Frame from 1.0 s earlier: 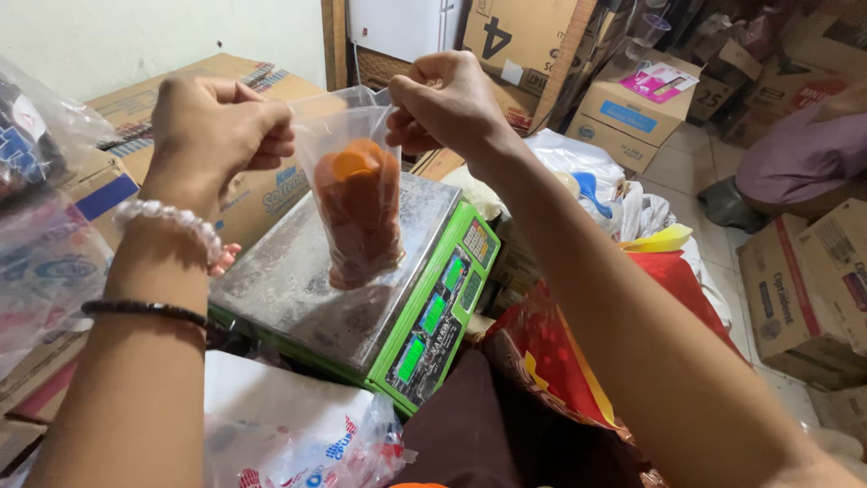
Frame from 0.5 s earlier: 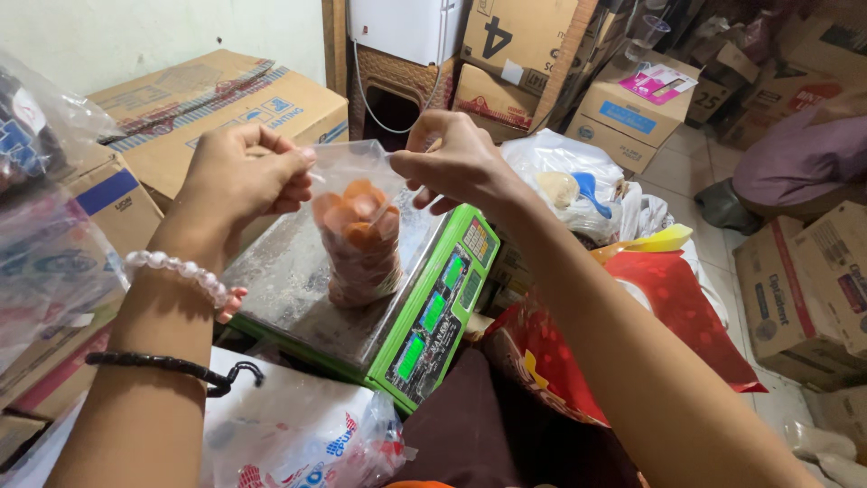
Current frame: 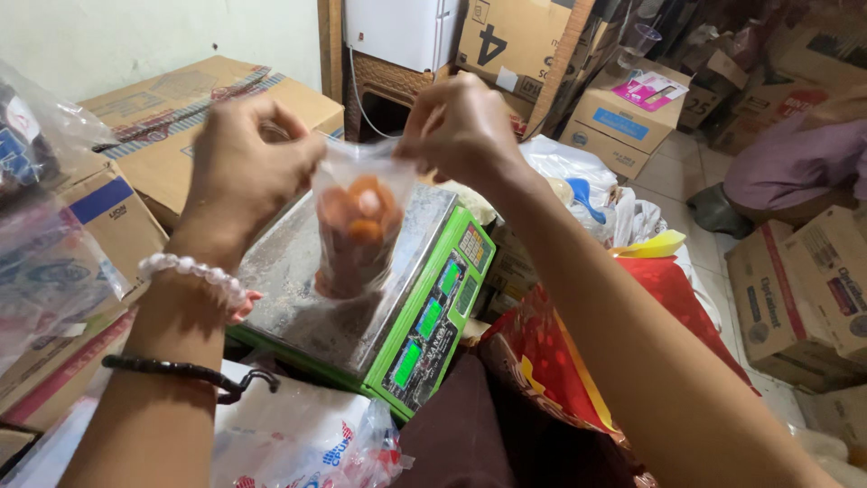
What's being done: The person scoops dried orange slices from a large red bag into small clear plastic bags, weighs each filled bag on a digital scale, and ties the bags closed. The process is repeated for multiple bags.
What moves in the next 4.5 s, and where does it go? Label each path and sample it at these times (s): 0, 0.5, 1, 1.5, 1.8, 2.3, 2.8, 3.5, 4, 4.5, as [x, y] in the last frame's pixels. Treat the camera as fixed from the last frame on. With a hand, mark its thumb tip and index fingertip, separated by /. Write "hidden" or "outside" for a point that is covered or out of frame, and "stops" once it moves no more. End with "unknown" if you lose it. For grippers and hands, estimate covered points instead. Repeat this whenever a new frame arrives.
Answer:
small clear plastic bag of orange slices: [356, 224] [355, 231] [358, 237] [358, 244] [351, 249] [353, 243] [360, 224] [370, 219] [379, 242] [382, 232]
left hand: [317, 152]/[310, 150] [304, 169]/[294, 173] [312, 163]/[305, 173] [311, 149]/[317, 168] [318, 155]/[317, 177] [394, 270]/[316, 173] [410, 223]/[352, 162] [411, 206]/[373, 162] [412, 217]/[405, 205] [411, 212]/[398, 206]
right hand: [411, 143]/[414, 141] [390, 145]/[397, 144] [347, 159]/[355, 138] [335, 200]/[348, 163] [326, 215]/[357, 193] [313, 201]/[334, 205] [336, 239]/[377, 218] [337, 227]/[389, 230] [348, 234]/[396, 246] [350, 260]/[386, 280]

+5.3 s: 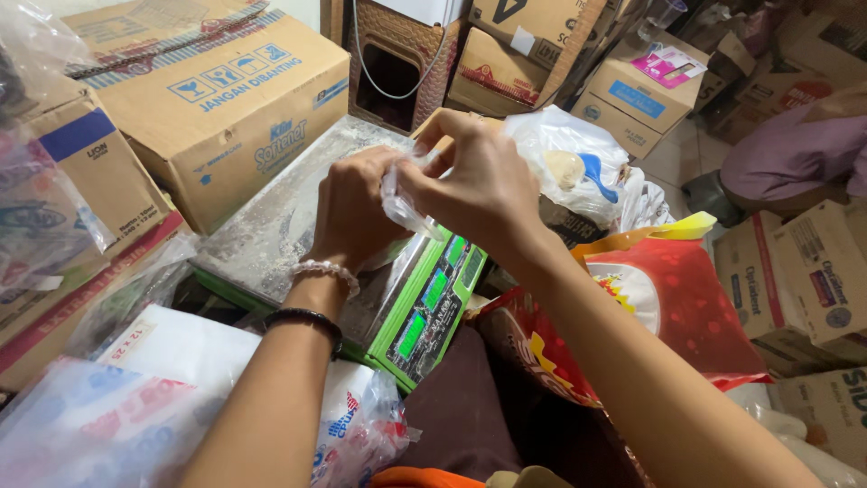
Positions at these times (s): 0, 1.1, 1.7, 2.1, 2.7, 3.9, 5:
small clear plastic bag of orange slices: [398, 211] [403, 205] [393, 213] [402, 214] [419, 207] [405, 210] [398, 195]
left hand: [425, 193]/[413, 165] [429, 194]/[420, 164] [429, 213]/[423, 187] [428, 190]/[419, 189] [431, 217]/[434, 194] [425, 228]/[427, 199] [430, 201]/[415, 192]
right hand: [404, 172]/[424, 159] [405, 171]/[434, 189] [421, 195]/[431, 235] [433, 218]/[463, 267] [442, 218]/[429, 167] [404, 209]/[430, 193] [421, 216]/[443, 175]

